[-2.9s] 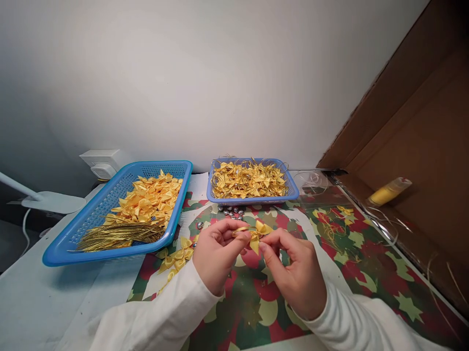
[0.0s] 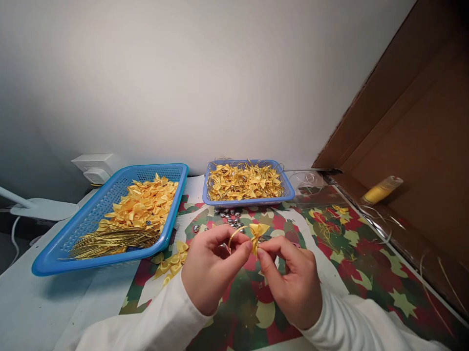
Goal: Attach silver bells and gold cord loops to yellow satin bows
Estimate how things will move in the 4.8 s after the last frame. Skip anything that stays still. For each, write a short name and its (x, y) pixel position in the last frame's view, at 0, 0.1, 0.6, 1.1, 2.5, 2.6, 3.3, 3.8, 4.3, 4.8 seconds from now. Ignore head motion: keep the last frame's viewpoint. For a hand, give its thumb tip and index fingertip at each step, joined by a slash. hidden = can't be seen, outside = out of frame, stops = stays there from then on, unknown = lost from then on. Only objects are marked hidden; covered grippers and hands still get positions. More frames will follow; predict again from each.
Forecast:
yellow satin bow with gold cord and silver bell: (256, 235) (257, 235) (256, 234) (252, 230) (252, 241) (252, 241) (260, 258) (244, 262) hidden hidden
left hand: (253, 242)/(249, 249) (252, 239)/(249, 242) (256, 238)/(252, 247) (246, 237)/(246, 241) (249, 246)/(244, 253) (247, 246)/(243, 255) (237, 255)/(257, 233) (249, 229)/(247, 240) (258, 244)/(258, 247) (249, 235)/(248, 246)
right hand: (262, 252)/(259, 260) (261, 251)/(258, 258) (259, 245)/(258, 256) (277, 228)/(273, 223) (280, 223)/(279, 225) (279, 222)/(279, 225) (259, 233)/(258, 235) (255, 234)/(255, 237) (253, 234)/(252, 235) (252, 239)/(253, 242)

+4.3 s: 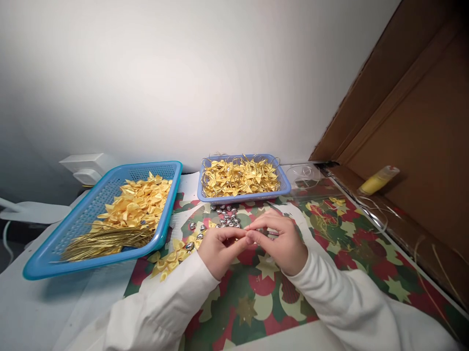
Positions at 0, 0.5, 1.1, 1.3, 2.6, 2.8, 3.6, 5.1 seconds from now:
left hand: (253, 239)/(254, 242) (245, 230)/(244, 242) (243, 230)/(244, 246) (241, 232)/(243, 239) (240, 241)/(236, 254) (240, 242)/(234, 256) (238, 242)/(233, 256) (240, 240)/(238, 245)
right hand: (248, 230)/(247, 231) (248, 234)/(249, 237) (250, 230)/(251, 236) (250, 229)/(251, 235) (248, 234)/(249, 240) (248, 234)/(249, 241) (246, 236)/(248, 241) (246, 238)/(250, 236)

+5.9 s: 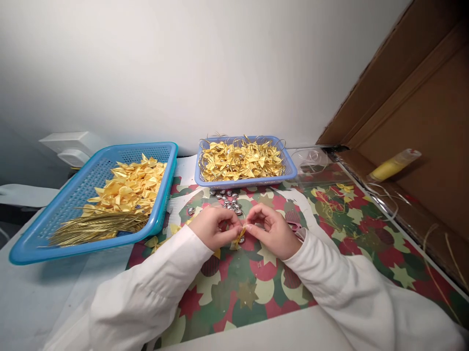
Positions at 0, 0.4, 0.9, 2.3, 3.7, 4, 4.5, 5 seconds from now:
yellow satin bow with gold cord and silver bell: (237, 240) (237, 240) (238, 240) (237, 236) (240, 236) (243, 232) (243, 228) (239, 226)
left hand: (239, 229)/(237, 234) (239, 229)/(236, 234) (240, 230)/(236, 235) (238, 227)/(234, 232) (238, 207)/(232, 209) (238, 221)/(235, 223) (238, 229)/(237, 233) (244, 215)/(242, 218)
right hand: (247, 227)/(250, 222) (244, 230)/(247, 225) (244, 230)/(249, 225) (243, 230)/(249, 221) (243, 226)/(238, 229) (246, 223)/(244, 224) (248, 220)/(246, 224) (245, 226)/(243, 221)

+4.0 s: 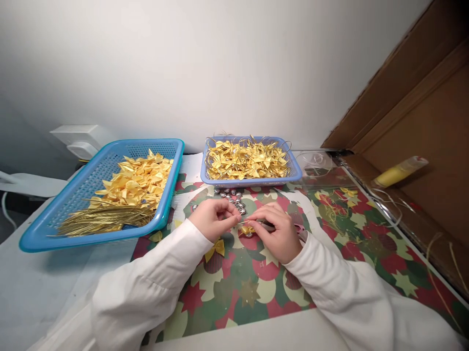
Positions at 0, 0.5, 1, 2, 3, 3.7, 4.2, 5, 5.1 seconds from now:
yellow satin bow with gold cord and silver bell: (247, 231) (247, 227) (244, 225) (256, 237) (239, 230) (243, 219) (243, 218) (242, 225) (242, 227)
left hand: (242, 220)/(239, 221) (242, 227)/(241, 231) (250, 214)/(247, 217) (259, 229)/(256, 226) (249, 214)/(235, 208) (253, 220)/(242, 213) (249, 226)/(245, 219) (253, 234)/(242, 231) (252, 236)/(242, 233)
right hand: (250, 222)/(248, 223) (252, 220)/(250, 224) (250, 225)/(248, 220) (270, 202)/(270, 203) (253, 215)/(255, 219) (251, 216)/(248, 216) (248, 225)/(250, 228) (249, 230)/(246, 232) (249, 232)/(247, 234)

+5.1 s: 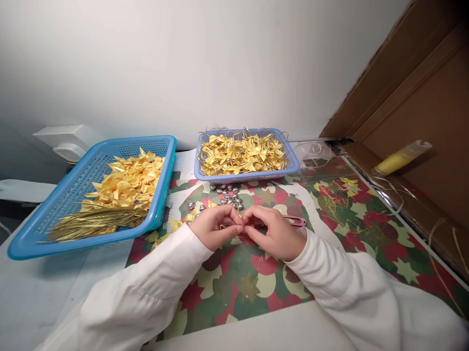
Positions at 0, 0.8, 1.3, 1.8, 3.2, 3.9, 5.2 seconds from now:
yellow satin bow with gold cord and silver bell: (239, 223) (236, 229) (234, 233) (243, 233) stops
left hand: (249, 232)/(239, 229) (250, 221)/(238, 224) (248, 222)/(237, 223) (240, 222)/(239, 218) (234, 223)/(233, 228) (234, 222)/(234, 226) (237, 223)/(238, 229)
right hand: (246, 228)/(244, 230) (245, 225)/(245, 229) (248, 219)/(249, 226) (248, 217)/(250, 223) stops

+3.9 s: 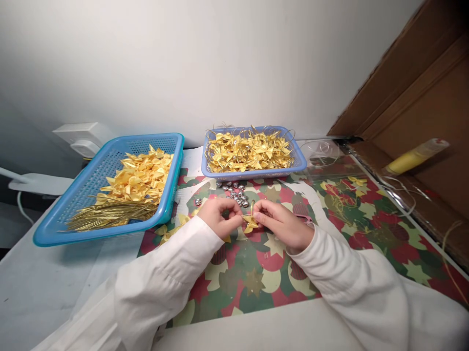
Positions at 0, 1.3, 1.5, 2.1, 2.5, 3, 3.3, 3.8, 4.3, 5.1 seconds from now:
yellow satin bow with gold cord and silver bell: (250, 224) (249, 227) (249, 228) (248, 227) (248, 226) (244, 235) (241, 227) (240, 217) stops
left hand: (240, 218)/(240, 222) (243, 220)/(244, 225) (247, 221)/(247, 226) (250, 218)/(250, 222) (249, 220)/(252, 219) (253, 227)/(251, 226) (250, 220)/(249, 220) (247, 221)/(249, 210) (246, 209)/(245, 213) (236, 212)/(235, 214)
right hand: (252, 214)/(256, 219) (251, 214)/(257, 220) (250, 216)/(255, 221) (250, 216)/(252, 218) (250, 218)/(250, 220) (248, 221)/(249, 223) (250, 215)/(251, 218) (256, 205)/(257, 210) (254, 209)/(254, 214) (261, 200)/(262, 205)

